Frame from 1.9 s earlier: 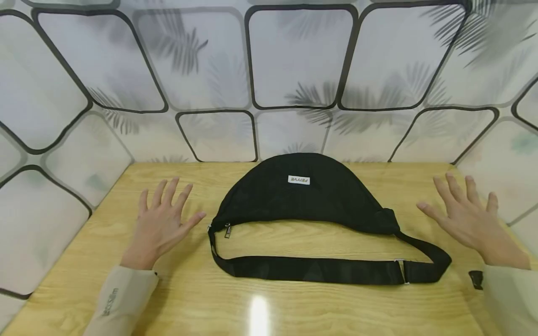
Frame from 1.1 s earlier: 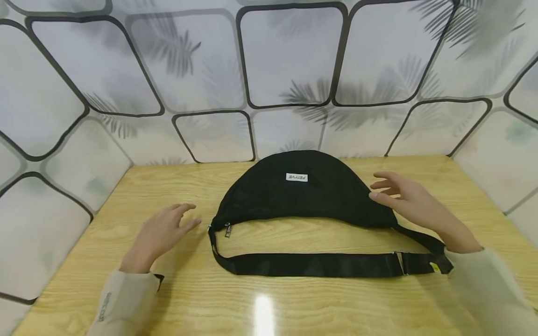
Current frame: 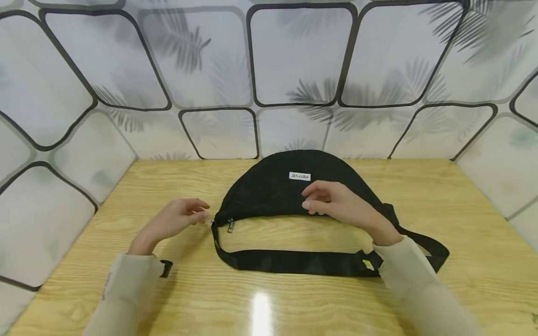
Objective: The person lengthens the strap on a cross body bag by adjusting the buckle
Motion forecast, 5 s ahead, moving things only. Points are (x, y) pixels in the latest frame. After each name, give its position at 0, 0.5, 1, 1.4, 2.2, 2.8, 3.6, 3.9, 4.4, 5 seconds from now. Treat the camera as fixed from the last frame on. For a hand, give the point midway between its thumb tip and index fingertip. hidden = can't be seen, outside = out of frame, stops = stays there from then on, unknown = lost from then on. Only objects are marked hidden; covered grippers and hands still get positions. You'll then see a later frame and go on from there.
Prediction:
left hand: (210, 210) (212, 212) (214, 215) (215, 217) (219, 215) (227, 210) (229, 214) (229, 219) stops
right hand: (303, 202) (272, 213) (256, 224) (242, 236) (226, 251) (242, 239) (254, 232) (245, 228) (242, 218) (237, 218)

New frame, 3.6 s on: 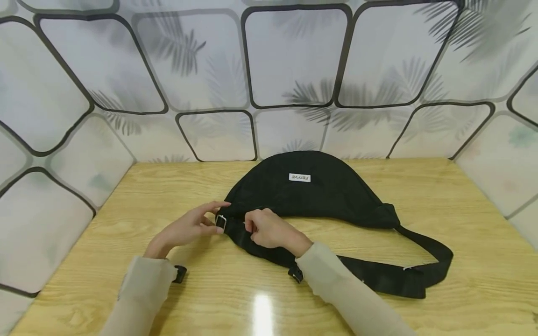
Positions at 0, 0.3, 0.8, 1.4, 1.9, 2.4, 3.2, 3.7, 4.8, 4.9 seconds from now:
right hand: (252, 234) (243, 231) (240, 220) (235, 221) (241, 219) (237, 218) (249, 222) (238, 217) (252, 224) (249, 225)

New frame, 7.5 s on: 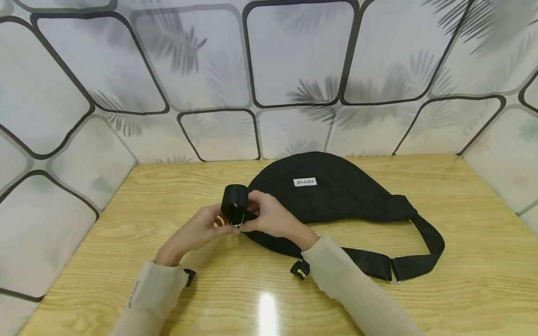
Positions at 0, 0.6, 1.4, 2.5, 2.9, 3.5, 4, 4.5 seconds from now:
left hand: (238, 226) (239, 223) (239, 221) (234, 218) (233, 218) (232, 217) (230, 217) (227, 216)
right hand: (237, 217) (236, 219) (249, 217) (276, 218) (283, 219) (293, 217) (302, 216) (312, 218)

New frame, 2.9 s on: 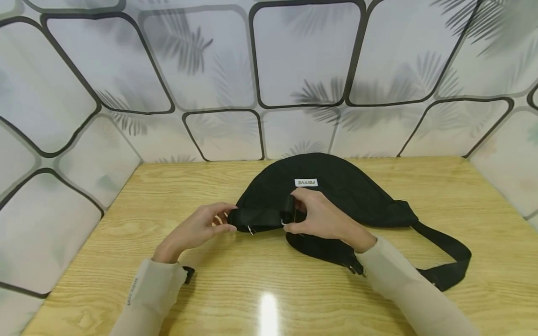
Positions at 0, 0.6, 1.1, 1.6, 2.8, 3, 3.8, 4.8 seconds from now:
left hand: (237, 218) (236, 217) (234, 217) (231, 216) (289, 212) (299, 215) (312, 219) (313, 216)
right hand: (287, 219) (297, 218) (306, 216) (316, 219) (313, 213) (313, 212) (321, 220) (327, 216)

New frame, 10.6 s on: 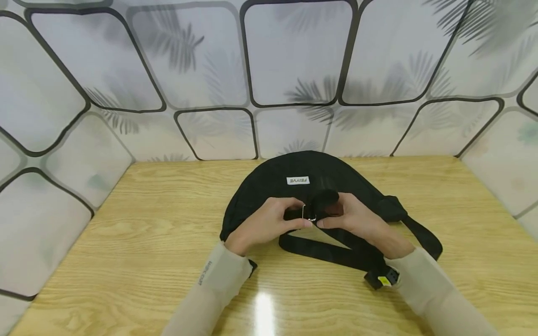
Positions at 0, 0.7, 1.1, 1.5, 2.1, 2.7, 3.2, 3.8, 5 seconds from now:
left hand: (310, 215) (302, 217) (303, 216) (299, 217) (292, 216) (288, 218) (285, 217) (277, 217) (278, 221)
right hand: (314, 214) (303, 215) (304, 216) (313, 211) (331, 211) (339, 218) (347, 216) (356, 215) (350, 209)

